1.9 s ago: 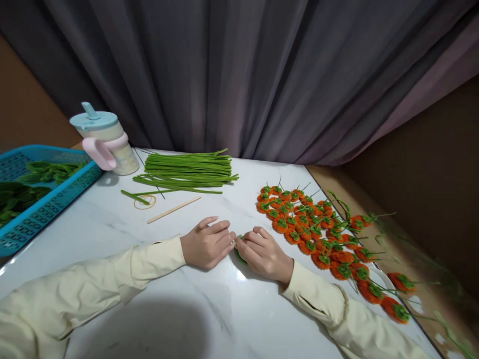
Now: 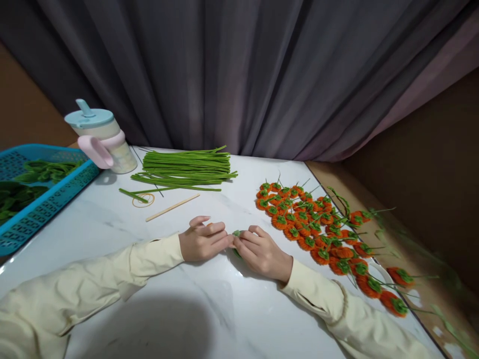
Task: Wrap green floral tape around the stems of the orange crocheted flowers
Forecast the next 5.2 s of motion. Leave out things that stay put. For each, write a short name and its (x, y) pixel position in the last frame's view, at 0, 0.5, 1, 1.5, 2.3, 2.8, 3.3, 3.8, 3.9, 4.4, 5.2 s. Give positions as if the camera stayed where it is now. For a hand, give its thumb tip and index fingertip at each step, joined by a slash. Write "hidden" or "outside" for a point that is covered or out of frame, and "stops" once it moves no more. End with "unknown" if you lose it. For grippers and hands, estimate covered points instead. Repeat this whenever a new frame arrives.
green floral tape roll: (238, 246) (238, 245) (237, 253) (237, 253) (248, 270) (256, 280) (254, 281) (250, 281) (250, 281) (254, 285) (258, 289)
orange crocheted flower: hidden hidden hidden (203, 253) (205, 262) (206, 269) (207, 266) (205, 262) (205, 262) (204, 261) (205, 267)
left hand: (231, 238)/(229, 239) (227, 236)/(225, 243) (235, 234)/(225, 248) (243, 240)/(222, 256) (242, 257)/(229, 267) (237, 271)/(229, 277) (237, 263)/(230, 270) (235, 258)/(229, 264) (235, 258)/(228, 264) (234, 262)/(225, 267) (234, 276)/(224, 280)
right hand: (237, 245)/(233, 245) (235, 246)/(231, 244) (235, 245)/(231, 247) (236, 246)/(234, 251) (232, 262)/(234, 270) (241, 279)/(238, 279) (241, 270)/(235, 274) (236, 263)/(229, 269) (235, 263)/(228, 269) (232, 267)/(233, 278) (242, 282)/(238, 287)

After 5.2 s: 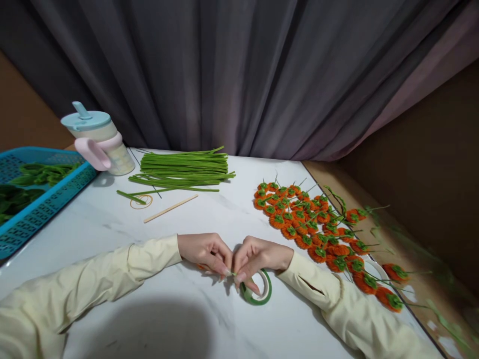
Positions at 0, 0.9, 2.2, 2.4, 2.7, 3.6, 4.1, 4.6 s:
green floral tape roll: (256, 287) (256, 294) (263, 327) (264, 337) (262, 332) (251, 291) (253, 297) (252, 296)
orange crocheted flower: (203, 267) (204, 236) outside outside outside outside outside outside
left hand: (232, 275)/(222, 279) (225, 217)/(224, 231) unknown
right hand: (240, 281)/(236, 286) (241, 283)/(210, 267) outside outside outside outside outside outside

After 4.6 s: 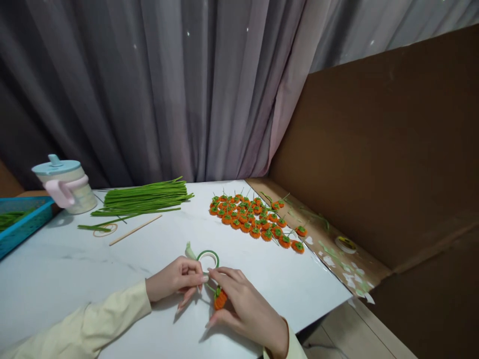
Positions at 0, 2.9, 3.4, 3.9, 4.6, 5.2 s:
left hand: (209, 278)/(198, 288) (275, 200)/(274, 196) (266, 184)/(262, 185) (174, 247)/(183, 235) (171, 250)/(177, 254) (179, 245)/(175, 254)

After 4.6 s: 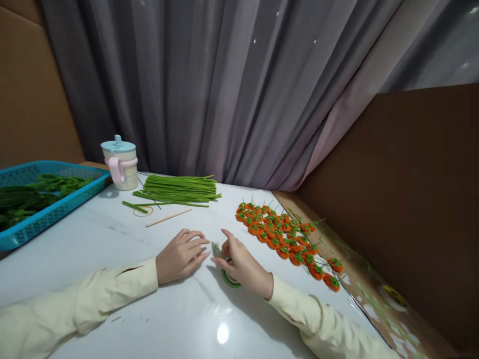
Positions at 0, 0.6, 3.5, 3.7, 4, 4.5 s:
green floral tape roll: (232, 276) (230, 276) (233, 284) (234, 285) (233, 284) (241, 280)
orange crocheted flower: hidden hidden hidden hidden (244, 212) (215, 207)
right hand: (217, 260)/(219, 232) (203, 260)/(207, 232) (206, 281)/(210, 280) (208, 283)/(210, 279) (211, 286)/(211, 279) (212, 276)/(214, 277)

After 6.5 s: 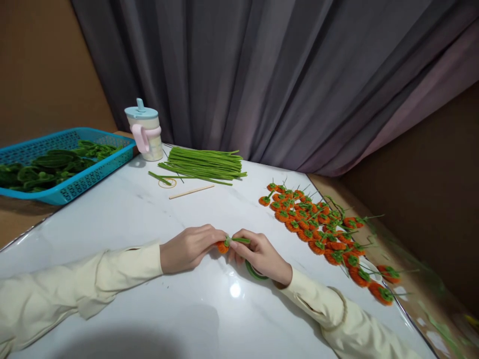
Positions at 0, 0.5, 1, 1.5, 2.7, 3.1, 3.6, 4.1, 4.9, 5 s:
green floral tape roll: (257, 268) (257, 269) (257, 270) (257, 271) (262, 273) (264, 274) (262, 274) (258, 274) (264, 278) (264, 278)
orange crocheted flower: (223, 246) (224, 246) (223, 249) (223, 253) (224, 263) (225, 261) (225, 260) (222, 255) stops
left hand: (213, 243)/(230, 242) (214, 247)/(233, 241) (212, 247)/(232, 245) (210, 248)/(232, 248) (214, 256)/(230, 260) (217, 259)/(227, 260) (217, 256)/(230, 259) (223, 259)/(223, 255) (223, 255)/(223, 252) (223, 256)/(223, 252)
right hand: (230, 243)/(231, 248) (231, 243)/(232, 250) (230, 247)/(233, 243) (230, 250)/(231, 248) (232, 259)/(233, 258) (232, 257)/(232, 258) (231, 254)/(231, 256) (231, 254)/(233, 258) (235, 249)/(231, 252) (235, 248)/(231, 252)

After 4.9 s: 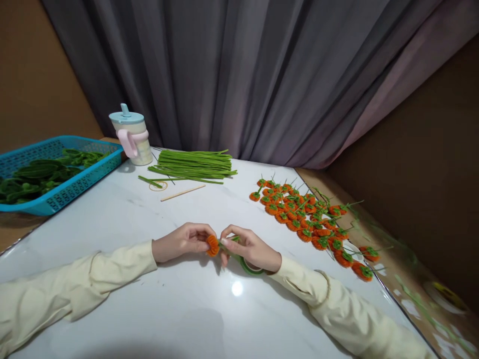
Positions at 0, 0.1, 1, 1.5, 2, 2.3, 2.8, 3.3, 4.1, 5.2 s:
orange crocheted flower: (213, 245) (213, 246) (215, 252) (216, 255) (216, 256) (217, 255) (217, 255) (217, 252) (214, 248) (211, 242)
right hand: (224, 241)/(222, 245) (224, 240)/(222, 245) (221, 242)/(223, 249) (220, 241)/(224, 242) (220, 242)/(223, 248) (220, 242)/(225, 250) (220, 242)/(226, 254) (220, 240)/(225, 240) (222, 247)/(224, 244) (221, 246)/(228, 245)

